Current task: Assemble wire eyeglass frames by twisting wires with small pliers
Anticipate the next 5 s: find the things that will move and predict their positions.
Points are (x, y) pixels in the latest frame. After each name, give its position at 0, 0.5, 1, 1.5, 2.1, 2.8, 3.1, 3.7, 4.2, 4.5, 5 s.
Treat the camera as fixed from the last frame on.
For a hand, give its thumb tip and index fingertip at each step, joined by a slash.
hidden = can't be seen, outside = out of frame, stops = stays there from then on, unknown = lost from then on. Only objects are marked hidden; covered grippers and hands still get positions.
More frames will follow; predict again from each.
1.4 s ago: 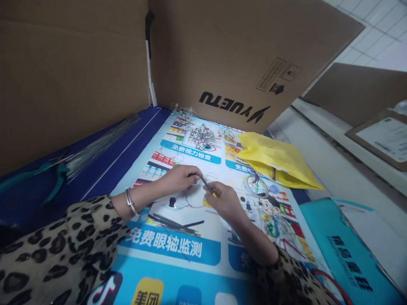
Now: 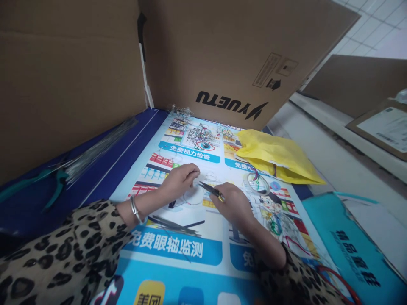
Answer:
left hand: (196, 175)/(199, 177) (200, 178)/(201, 181) (201, 187)/(200, 185) (196, 186)/(199, 181) (196, 187)/(203, 187) (203, 184)/(199, 188) (199, 185)/(197, 190) (197, 186)/(196, 191) (196, 187)/(195, 191) stops

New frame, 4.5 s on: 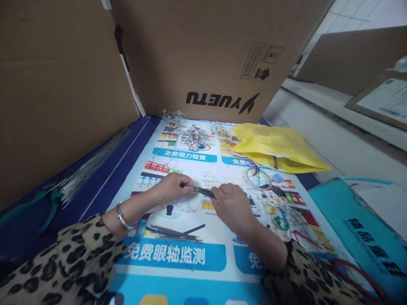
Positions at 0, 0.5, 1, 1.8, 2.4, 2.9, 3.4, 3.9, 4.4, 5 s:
small yellow-handled pliers: (207, 192) (208, 192) (207, 194) (206, 196) (205, 201) (206, 199) (208, 195) stops
wire eyeglass frame: (188, 199) (188, 198) (188, 200) (186, 202) (182, 209) (183, 208) (187, 203) (189, 200) stops
left hand: (191, 189)/(192, 194) (191, 188)/(190, 193) (190, 192)/(190, 196) (192, 193)/(189, 197) (190, 203)/(188, 204) (191, 197)/(189, 200) (190, 194)/(190, 197) (191, 192)/(191, 195) stops
right hand: (214, 196)/(214, 195) (216, 195)/(215, 193) (213, 197)/(213, 197) (210, 200)/(211, 198) (209, 204)/(210, 204) (211, 201)/(212, 202) (215, 198)/(215, 200) (217, 198)/(216, 200) (220, 198)/(218, 199) (221, 199)/(217, 199)

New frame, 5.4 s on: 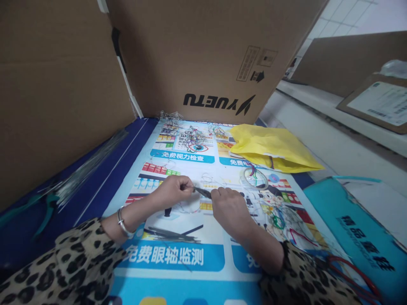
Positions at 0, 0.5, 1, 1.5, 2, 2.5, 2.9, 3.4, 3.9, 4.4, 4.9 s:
wire eyeglass frame: (188, 200) (188, 200) (188, 200) (188, 199) (188, 200) (191, 202) (191, 205) (192, 205) stops

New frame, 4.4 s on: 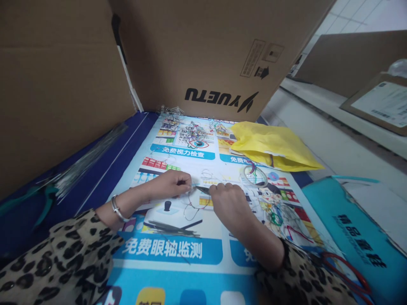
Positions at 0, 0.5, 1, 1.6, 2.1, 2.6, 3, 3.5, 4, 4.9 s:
left hand: (189, 189)/(186, 193) (188, 188)/(186, 192) (187, 188)/(185, 192) (187, 188)/(185, 192) (187, 186)/(185, 189) (187, 186)/(186, 189) (188, 185)/(187, 189) (189, 183)/(187, 188) (189, 183)/(187, 188) (187, 180)/(186, 183)
right hand: (219, 195)/(216, 195) (218, 194)/(216, 194) (219, 194)/(217, 194) (218, 193)/(215, 193) (212, 194)/(219, 190) (210, 191)/(216, 189) (209, 191)/(215, 189) (206, 192)/(213, 191) (206, 192)/(213, 192) (209, 189)/(215, 190)

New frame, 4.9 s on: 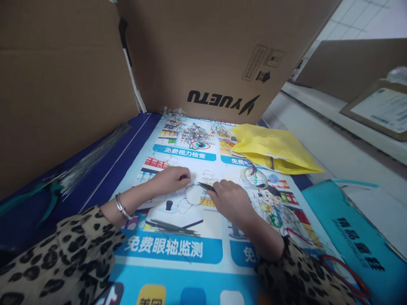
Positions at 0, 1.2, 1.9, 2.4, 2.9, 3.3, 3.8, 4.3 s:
small yellow-handled pliers: (209, 187) (208, 183) (204, 180) (224, 170) (235, 168) (191, 231) (183, 240) (189, 226)
left hand: (188, 181)/(187, 183) (187, 179)/(189, 179) (189, 189)/(187, 189) (189, 186)/(190, 184) (188, 184)/(191, 177) (184, 177)/(186, 176) stops
right hand: (210, 190)/(216, 191) (209, 187)/(213, 186) (206, 184)/(211, 184) (224, 172)/(229, 174) (235, 174)/(239, 172) (184, 249)/(195, 230) (192, 245)/(191, 242) (193, 230)/(192, 227)

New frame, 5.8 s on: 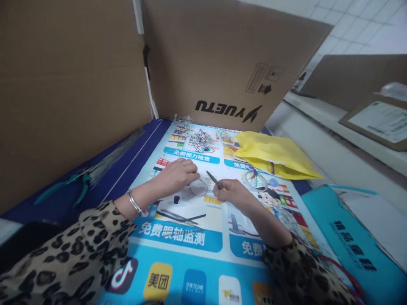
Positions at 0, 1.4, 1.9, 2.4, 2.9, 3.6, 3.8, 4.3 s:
small yellow-handled pliers: (216, 181) (212, 164) (211, 165) (210, 165) (213, 160) (218, 158) stops
short thin wire piece: (206, 186) hidden hidden hidden (206, 163) stops
left hand: (195, 177)/(198, 178) (202, 169)/(202, 170) (200, 170)/(201, 172) (200, 169)/(200, 171) (198, 163)/(200, 165) (204, 161)/(203, 161) (206, 162)/(204, 161) (208, 163)/(204, 163)
right hand: (217, 193)/(216, 195) (213, 168)/(212, 170) (215, 171)/(210, 170) (213, 172)/(210, 171) (212, 169)/(209, 168) (208, 164)/(211, 163) stops

